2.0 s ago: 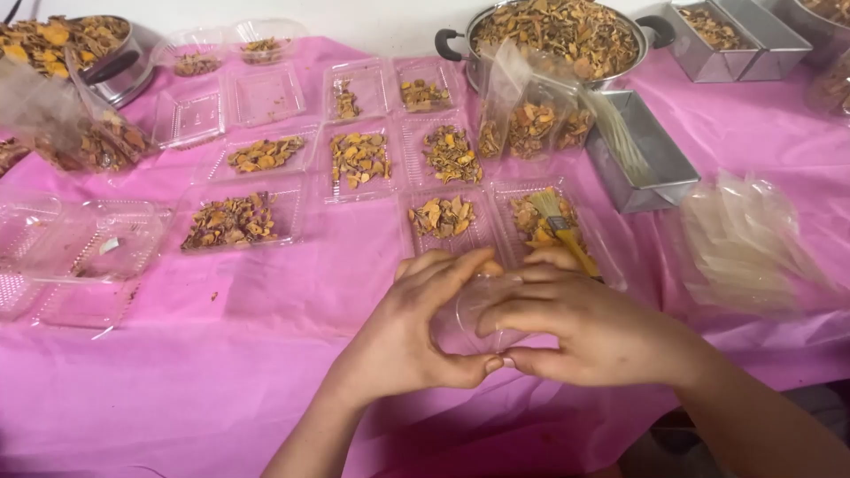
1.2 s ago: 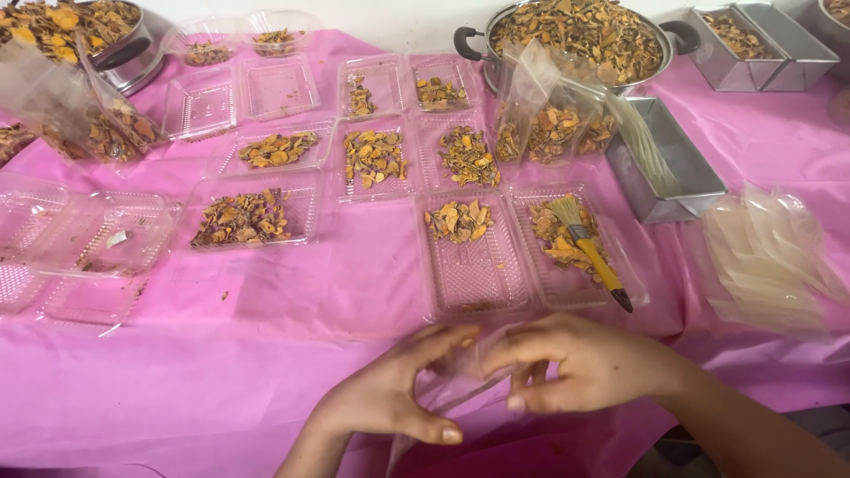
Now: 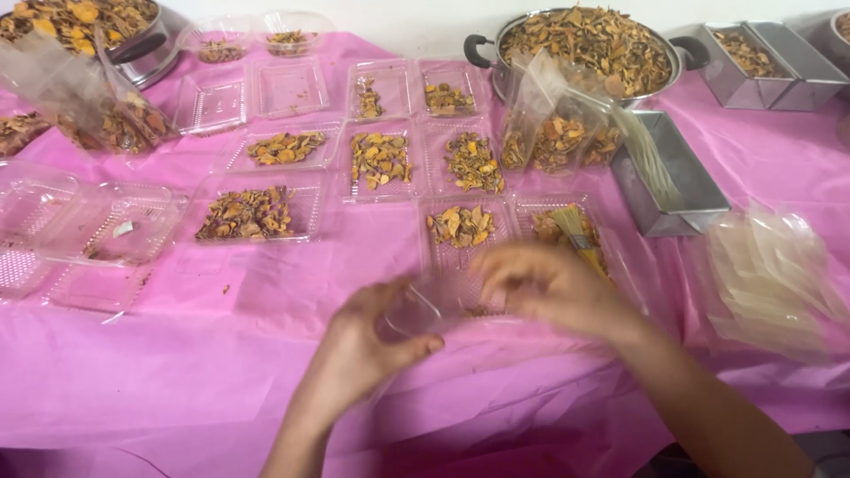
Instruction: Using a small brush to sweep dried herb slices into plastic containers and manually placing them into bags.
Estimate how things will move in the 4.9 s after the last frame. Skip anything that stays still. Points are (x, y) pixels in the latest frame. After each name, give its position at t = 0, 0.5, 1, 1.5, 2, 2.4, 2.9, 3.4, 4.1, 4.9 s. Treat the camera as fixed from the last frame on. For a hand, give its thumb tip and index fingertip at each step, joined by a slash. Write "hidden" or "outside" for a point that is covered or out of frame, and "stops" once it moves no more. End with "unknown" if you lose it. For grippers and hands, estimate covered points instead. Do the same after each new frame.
small clear zip bag: (409, 325) (421, 211) (441, 203) (428, 190) (411, 200) (406, 203) (430, 195) (418, 201) (400, 231) (416, 206)
left hand: (437, 348)/(414, 269) (443, 248)/(411, 191) (464, 242)/(443, 179) (458, 212)/(441, 161) (431, 183)/(440, 165) (437, 202)/(447, 166) (458, 231)/(444, 157) (452, 216)/(448, 168) (416, 171)/(440, 196) (462, 203)/(456, 157)
right hand: (494, 294)/(485, 291) (446, 237)/(441, 219) (470, 199)/(464, 166) (477, 183)/(448, 178) (449, 243)/(452, 208) (429, 224)/(437, 215) (491, 192)/(481, 164) (456, 174)/(436, 165) (470, 262)/(440, 238) (496, 243)/(479, 235)

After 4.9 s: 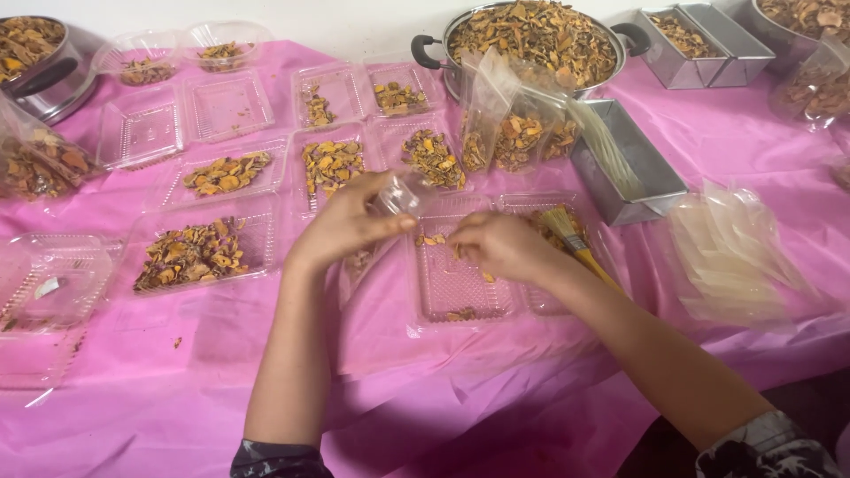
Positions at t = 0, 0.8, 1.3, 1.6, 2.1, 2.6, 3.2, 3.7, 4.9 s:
small clear zip bag: (379, 228) (389, 237) (392, 252) (388, 244) (377, 231) (374, 231) (375, 235) (374, 234) (398, 266)
left hand: (428, 222)/(416, 170) (407, 221)/(426, 205) (423, 244)/(428, 245) (408, 233)/(419, 230) (410, 213)/(417, 203) (389, 211)/(404, 214) (389, 210)/(407, 209) (384, 209)/(408, 209) (330, 227)/(406, 157)
right hand: (468, 253)/(449, 245) (493, 190)/(461, 165) (488, 273)/(470, 238) (479, 258)/(468, 248) (466, 222)/(456, 222) (468, 237)/(460, 230) (418, 266)/(406, 248) (416, 267)/(411, 265) (436, 224)/(431, 214)

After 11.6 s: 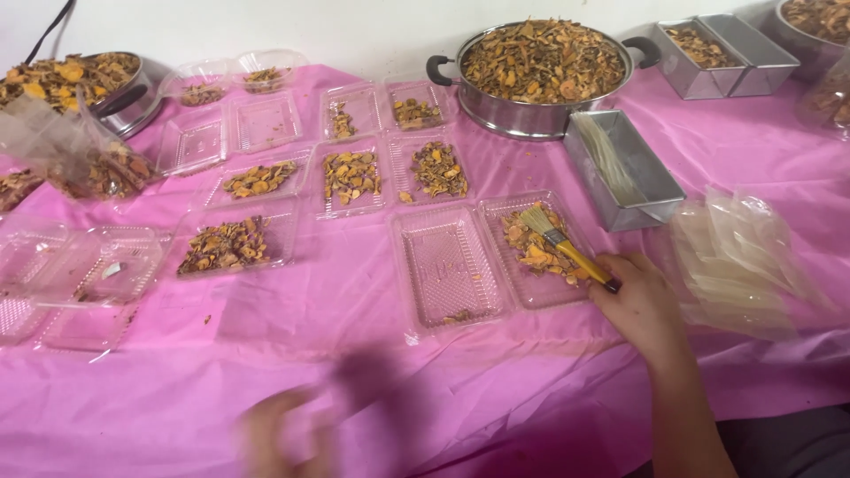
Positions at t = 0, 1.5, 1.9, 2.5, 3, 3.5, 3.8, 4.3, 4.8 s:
yellow-handled brush: (568, 248) (422, 233) (427, 268) (408, 266) (404, 266) (407, 263) (442, 239) (464, 249) (517, 236)
open clear clamshell container: (494, 260) (447, 261) stops
left hand: (370, 408)/(359, 377) (345, 265)/(336, 250) (348, 270)/(338, 253) (347, 272)/(339, 254) (345, 271)/(339, 254) (344, 261)/(336, 244) (368, 318)/(367, 290) (374, 318)/(362, 312) (407, 262)/(410, 242)
right hand: (591, 287)/(596, 261) (411, 243)/(417, 233) (410, 269)/(417, 256) (430, 221)/(430, 218) (400, 248)/(401, 245) (423, 231)/(421, 231) (467, 221)/(465, 219) (497, 228)/(492, 226) (575, 242)/(563, 233)

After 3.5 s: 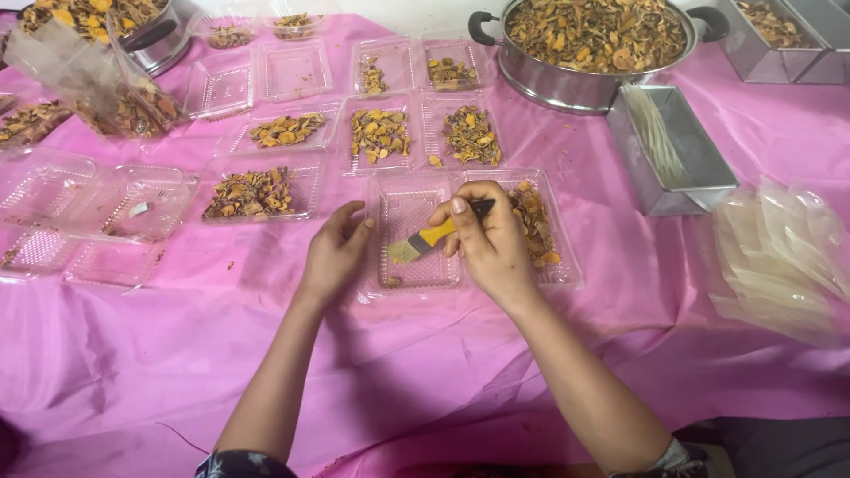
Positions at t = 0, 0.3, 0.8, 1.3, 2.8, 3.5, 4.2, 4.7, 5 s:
yellow-handled brush: (438, 231) (478, 209) (499, 222) (561, 213) (607, 240) (590, 249) (613, 257) (605, 236) (598, 238)
left hand: (371, 224)/(363, 206) (391, 283)/(392, 255) (397, 284)/(385, 276) (436, 231)/(440, 211) (492, 218)/(498, 209) (497, 191)/(501, 185) (490, 236)/(491, 227) (500, 211)/(508, 196) (483, 208)/(492, 202)
right hand: (460, 199)/(457, 199) (508, 193)/(505, 191) (538, 203)/(531, 201) (627, 224)/(611, 213) (671, 266)/(660, 256) (627, 255)/(611, 251) (669, 269)/(656, 262) (645, 271)/(626, 259) (647, 276)/(621, 267)

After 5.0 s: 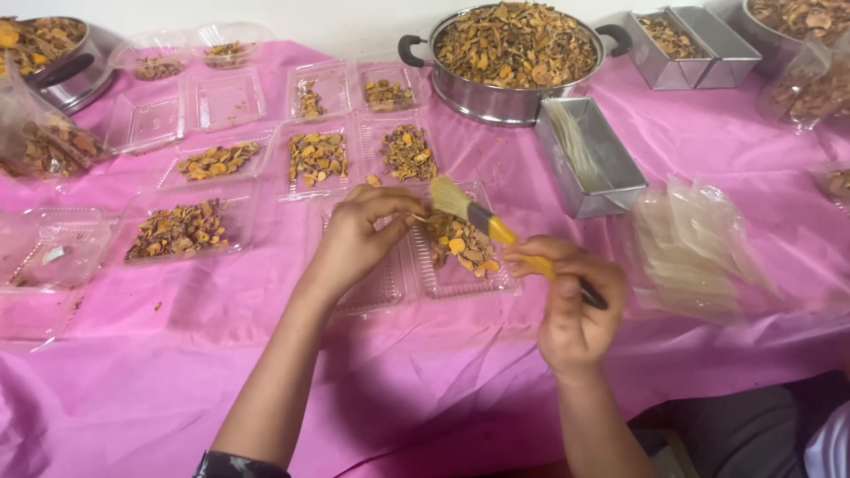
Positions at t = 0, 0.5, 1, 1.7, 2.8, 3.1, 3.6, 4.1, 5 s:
yellow-handled brush: (511, 239) (510, 250) (514, 252) (577, 250) (541, 248) (548, 265) (510, 270) (502, 260) (520, 265)
large pale herb slice: (418, 218) (334, 261) stops
left hand: (415, 219)/(422, 212) (424, 267)/(417, 256) (426, 245)/(421, 241) (457, 243)/(454, 236) (363, 241)/(370, 238) (472, 253)/(465, 244) (452, 222)/(460, 210) (421, 215)/(429, 201) (436, 222)/(443, 215)
right hand: (555, 271)/(535, 264) (558, 256)/(545, 255) (548, 278)/(538, 274) (629, 283)/(621, 275) (586, 268)/(583, 258) (599, 287)/(599, 278) (556, 272)/(552, 269) (544, 264)/(536, 259) (571, 272)/(563, 268)

